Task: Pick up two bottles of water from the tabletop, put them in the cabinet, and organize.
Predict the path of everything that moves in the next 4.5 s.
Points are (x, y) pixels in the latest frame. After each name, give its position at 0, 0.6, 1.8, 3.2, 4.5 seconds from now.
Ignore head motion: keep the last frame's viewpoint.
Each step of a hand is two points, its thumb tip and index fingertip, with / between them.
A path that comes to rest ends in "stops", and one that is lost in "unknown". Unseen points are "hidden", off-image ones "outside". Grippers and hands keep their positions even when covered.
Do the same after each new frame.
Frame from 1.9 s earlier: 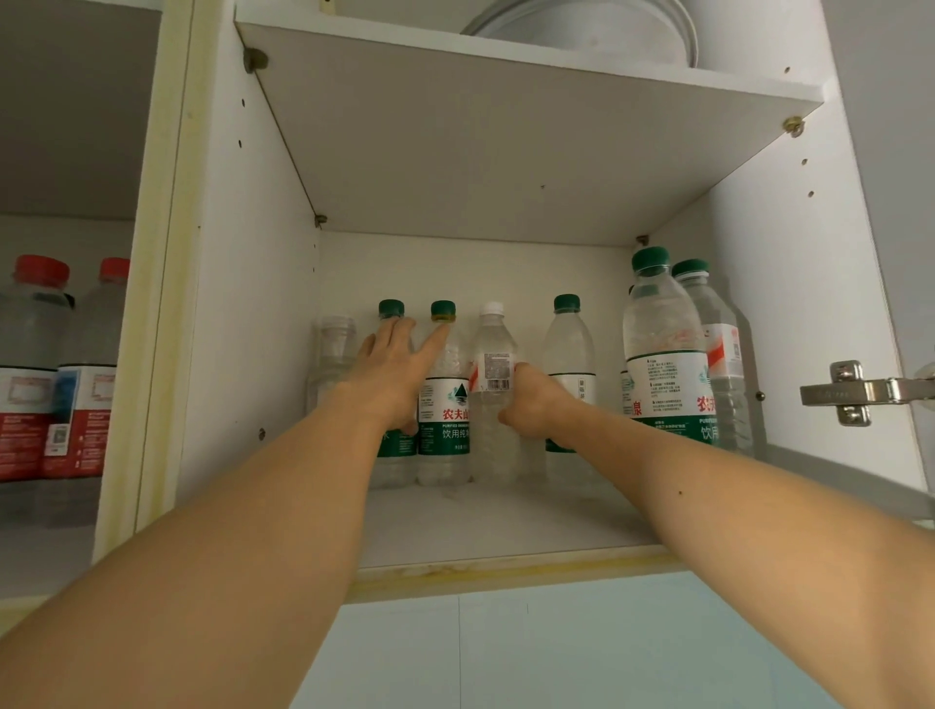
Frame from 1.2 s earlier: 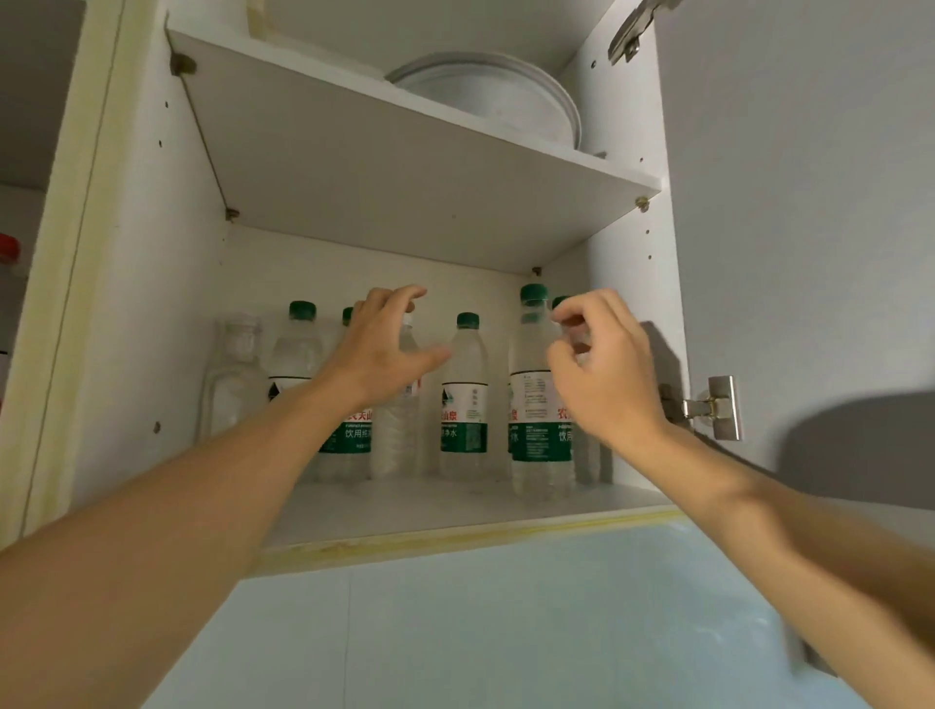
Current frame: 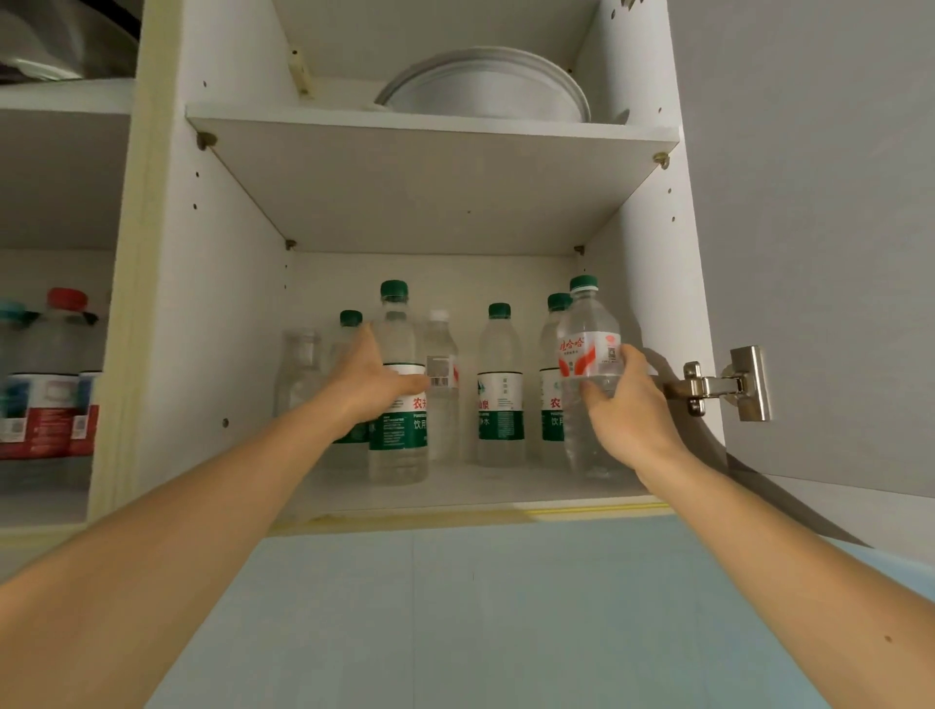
green-capped bottle with green and white label: (500, 384) (500, 384) (478, 390) (476, 404) (476, 404)
green-capped bottle with green and white label: (396, 383) (339, 387) stops
green-capped bottle with red and white label: (592, 377) (593, 376) (586, 377) (538, 378) (519, 381)
green-capped bottle with green and white label: (554, 383) (554, 383) (554, 383) (554, 383) (577, 383)
left hand: (430, 381)/(393, 336) (436, 343)/(380, 256) (504, 403)/(494, 329) (540, 358)/(530, 299) (530, 416)/(539, 315)
right hand: (581, 379)/(610, 342) (562, 403)/(590, 383) (558, 413)/(582, 390) (557, 394)/(562, 372) (568, 402)/(593, 376)

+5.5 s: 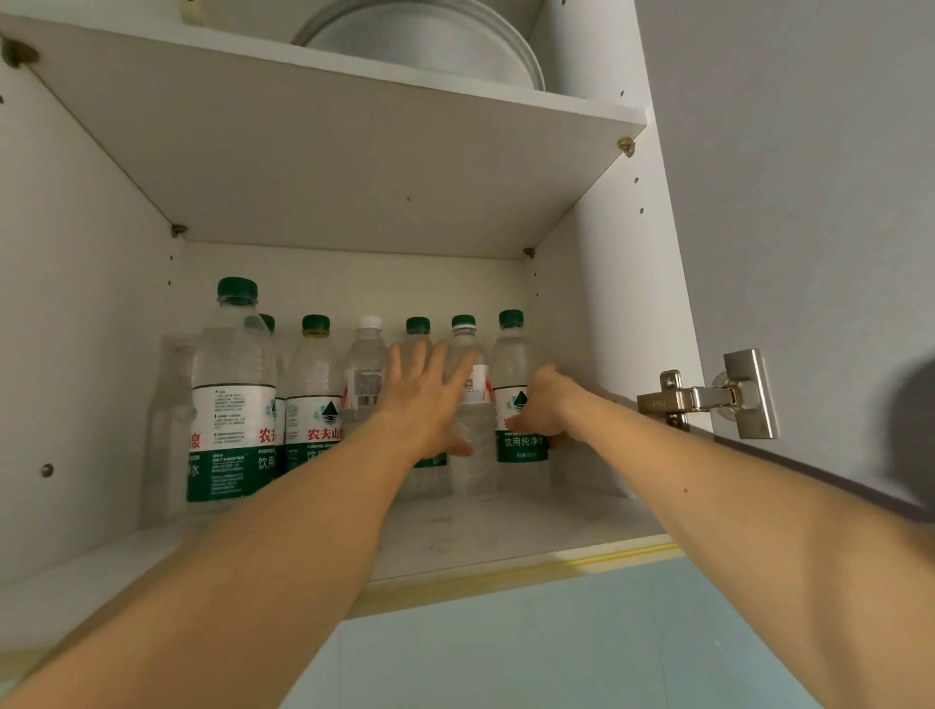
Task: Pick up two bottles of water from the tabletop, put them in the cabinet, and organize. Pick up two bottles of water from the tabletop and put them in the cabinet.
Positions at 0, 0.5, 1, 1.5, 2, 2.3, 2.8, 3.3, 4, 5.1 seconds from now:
left hand: (476, 444)/(470, 339) (482, 446)/(477, 352) (481, 443)/(481, 348) (481, 435)/(480, 353) (425, 319)/(405, 306) (287, 337)/(287, 342) outside unknown
right hand: (504, 421)/(535, 389) (540, 424)/(520, 335) (533, 429)/(508, 344) (533, 426)/(515, 344) (441, 367)/(457, 337) (380, 455)/(372, 441) outside unknown

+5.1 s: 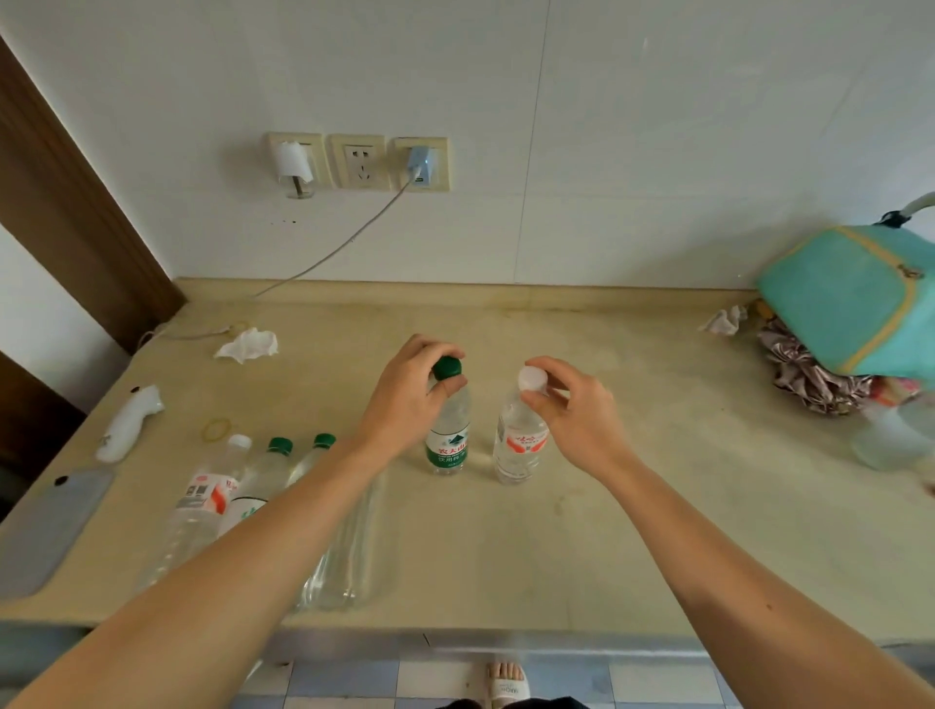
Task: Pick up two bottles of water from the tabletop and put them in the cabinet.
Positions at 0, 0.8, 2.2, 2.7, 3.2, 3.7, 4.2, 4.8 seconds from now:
green-capped bottle with green and white label: (447, 420) (456, 394) hidden hidden hidden outside outside outside
white-capped bottle with red and white label: (522, 427) (531, 406) hidden hidden hidden hidden outside outside
left hand: (460, 381)/(461, 357) (471, 442)/(435, 404) outside unknown
right hand: (526, 393)/(523, 368) (510, 471)/(517, 422) outside unknown

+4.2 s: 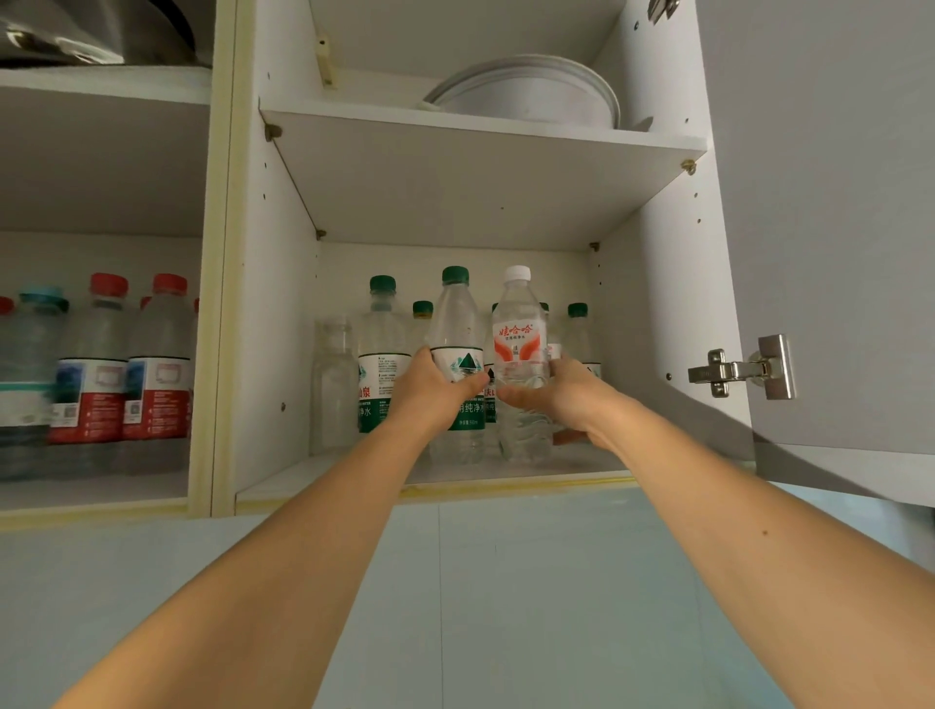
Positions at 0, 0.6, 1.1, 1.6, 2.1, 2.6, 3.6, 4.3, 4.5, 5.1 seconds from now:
left hand: (486, 370)/(452, 357) (444, 374)/(414, 354) (208, 517)/(211, 542) outside outside outside outside outside outside outside
right hand: (492, 385)/(512, 374) (501, 393)/(512, 379) (316, 583)/(298, 546) outside outside outside outside outside outside outside

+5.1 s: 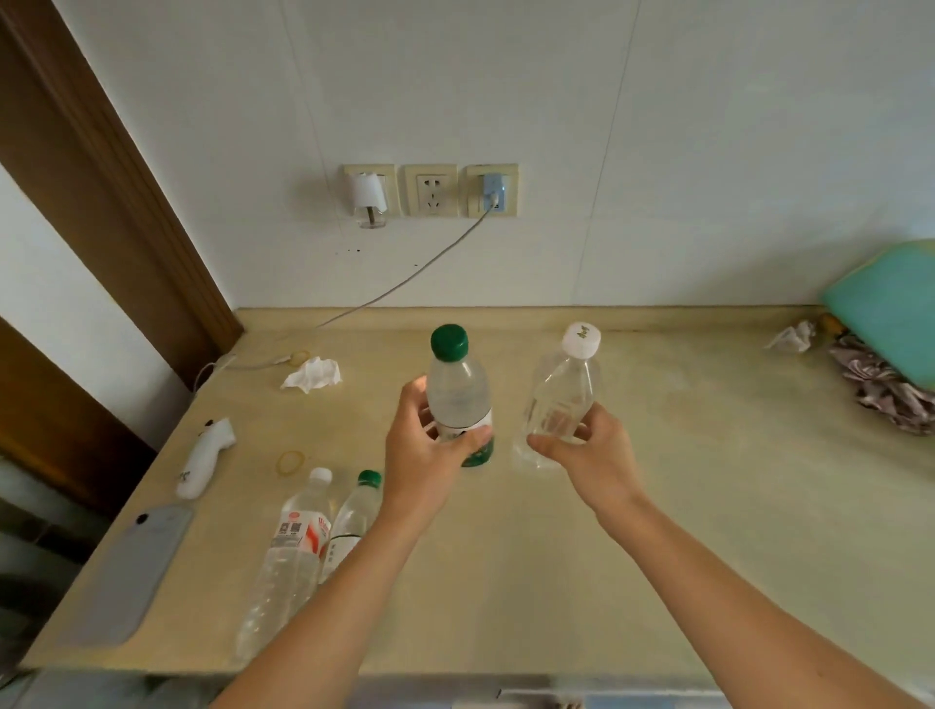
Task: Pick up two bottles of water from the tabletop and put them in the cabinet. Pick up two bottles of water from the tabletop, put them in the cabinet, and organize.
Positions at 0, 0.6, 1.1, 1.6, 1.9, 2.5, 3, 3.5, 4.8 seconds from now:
green-capped bottle with green and white label: (459, 398) outside hidden outside outside outside outside stops
clear unlabelled bottle with white cap: (558, 398) hidden hidden outside outside outside outside stops
white-capped bottle with red and white label: (286, 563) (286, 563) (286, 563) (286, 563) (286, 563) (286, 563) (286, 563) (286, 563) (273, 531)
green-capped bottle with green and white label: (351, 529) (351, 529) (351, 529) (351, 529) (351, 529) (351, 529) (351, 529) (351, 529) (357, 550)
left hand: (494, 431)/(449, 384) outside unknown
right hand: (528, 441)/(547, 417) outside unknown

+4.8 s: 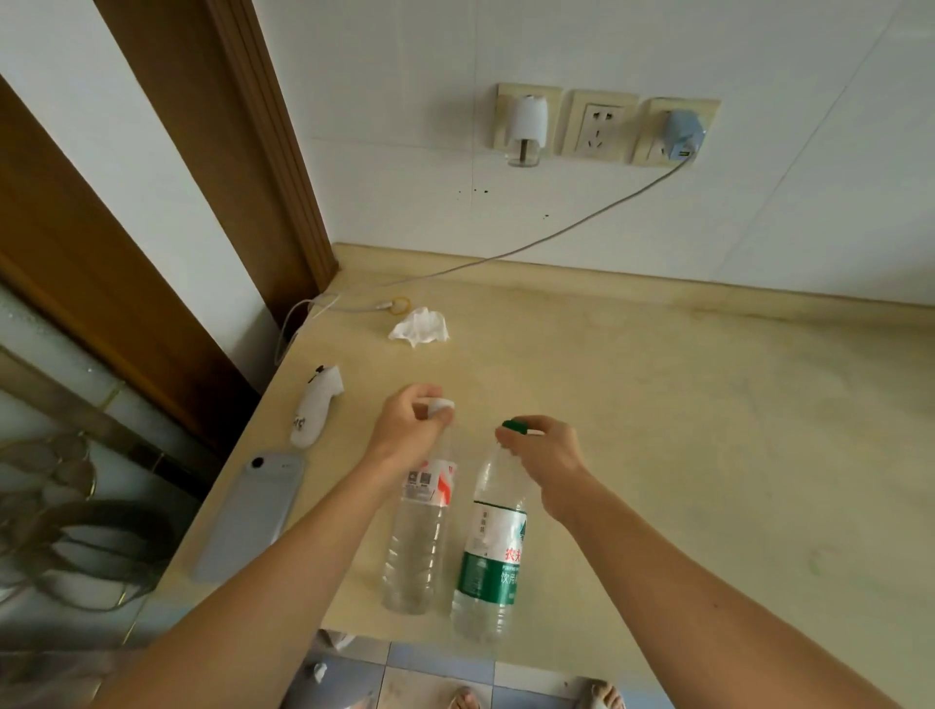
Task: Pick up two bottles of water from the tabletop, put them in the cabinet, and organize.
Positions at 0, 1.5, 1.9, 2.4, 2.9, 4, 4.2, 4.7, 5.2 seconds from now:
white-capped bottle with red and white label: (421, 509) (466, 414) (593, 281) hidden hidden hidden hidden hidden hidden
green-capped bottle with green and white label: (494, 534) (539, 431) (748, 307) hidden hidden hidden hidden hidden hidden
left hand: (447, 403)/(443, 386) (491, 441)/(465, 389) (617, 317)/(576, 246) unknown
right hand: (498, 430)/(510, 424) (510, 470)/(534, 421) (651, 341)/(708, 300) unknown

